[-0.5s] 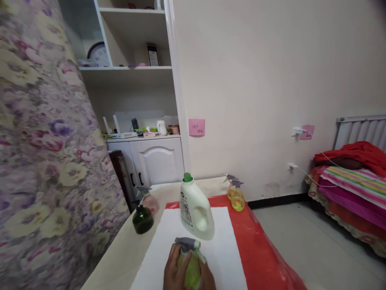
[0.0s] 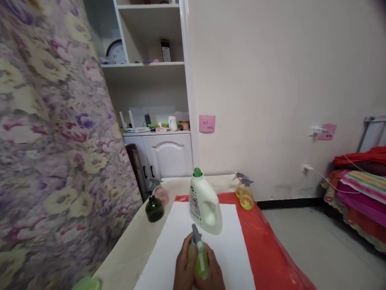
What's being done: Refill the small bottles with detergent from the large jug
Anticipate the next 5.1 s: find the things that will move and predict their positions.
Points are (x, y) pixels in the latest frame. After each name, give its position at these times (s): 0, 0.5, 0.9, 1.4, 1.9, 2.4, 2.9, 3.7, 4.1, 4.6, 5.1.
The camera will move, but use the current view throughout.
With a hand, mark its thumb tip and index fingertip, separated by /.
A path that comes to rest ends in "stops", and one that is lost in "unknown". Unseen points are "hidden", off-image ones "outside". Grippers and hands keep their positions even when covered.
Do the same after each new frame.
light green translucent bottle: (201, 262) (202, 263) (197, 268) (197, 272) (197, 269) (196, 271) (196, 272) (195, 262) (197, 264) (210, 262) (213, 262)
grey trigger spray head: (197, 238) (194, 239) (194, 239) (193, 242) (193, 238) (194, 237) (193, 236) (195, 233) (198, 232) (210, 229) (212, 231)
left hand: (196, 246)/(195, 234) (196, 244)/(197, 236) (197, 247)/(198, 235) (196, 251)/(197, 236) (196, 254)/(193, 239) (196, 254)/(192, 239) (196, 253)/(191, 238) (201, 274)/(189, 242) (196, 282)/(189, 249) (194, 283)/(195, 256) (192, 277)/(196, 260)
right hand: (195, 273)/(202, 244) (195, 274)/(203, 245) (206, 251)/(202, 236) (194, 250)/(192, 236) (194, 249)/(193, 237) (192, 248)/(191, 235) (192, 248)/(191, 236) (197, 259)/(202, 237) (196, 275)/(202, 246) (212, 270)/(210, 240) (212, 273)/(220, 244)

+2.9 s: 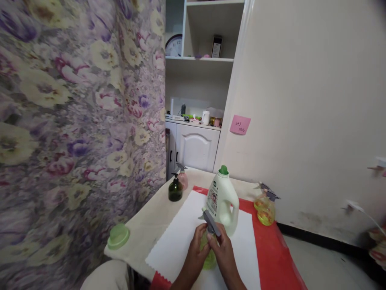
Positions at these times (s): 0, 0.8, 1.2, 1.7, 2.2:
light green translucent bottle: (209, 256) (207, 247) (208, 250) (222, 254) (223, 255)
grey trigger spray head: (210, 224) (211, 221) (213, 223) (227, 224) (226, 227)
left hand: (211, 240)/(207, 225) (211, 260)/(204, 227) (204, 265)/(202, 233) (202, 264)/(207, 242) (202, 259)/(207, 246)
right hand: (209, 234)/(208, 223) (210, 245)/(217, 228) (205, 258)/(214, 236) (224, 262)/(225, 234) (220, 265)/(232, 242)

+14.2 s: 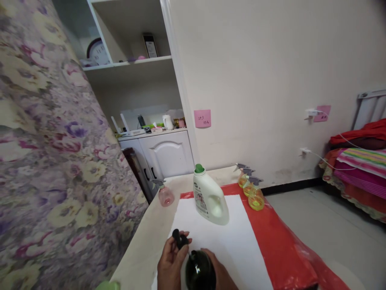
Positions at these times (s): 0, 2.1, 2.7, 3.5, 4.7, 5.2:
dark green round bottle: (200, 271) (206, 255) (196, 244) (194, 242) (186, 242) (186, 241)
black pump head with tube: (180, 240) (172, 231) stops
large pale green detergent jug: (209, 197) (209, 197) (209, 197) (210, 200) (223, 219) (223, 222)
left hand: (186, 242)/(182, 234) (167, 241)/(169, 229) (179, 238)/(182, 229) (194, 261)/(189, 226) (184, 237)/(185, 225) (190, 232)/(192, 224)
right hand: outside/(201, 249) (204, 272)/(209, 238) (198, 264)/(204, 228) (217, 204)/(219, 199) (224, 211)/(239, 220) unknown

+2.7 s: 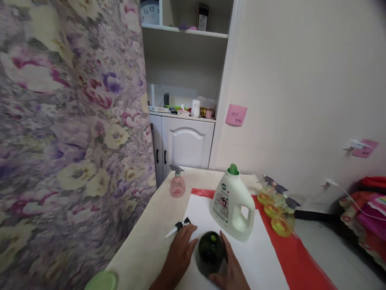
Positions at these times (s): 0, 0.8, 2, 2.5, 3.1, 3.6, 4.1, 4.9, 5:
large pale green detergent jug: (232, 204) (233, 205) (262, 237) (261, 240) stops
left hand: (195, 239)/(197, 229) (210, 274)/(205, 228) (206, 242)/(207, 227) (214, 238)/(217, 229) (216, 240)/(219, 232) stops
right hand: (212, 278)/(222, 235) (248, 213)/(246, 208) (275, 230)/(290, 247) unknown

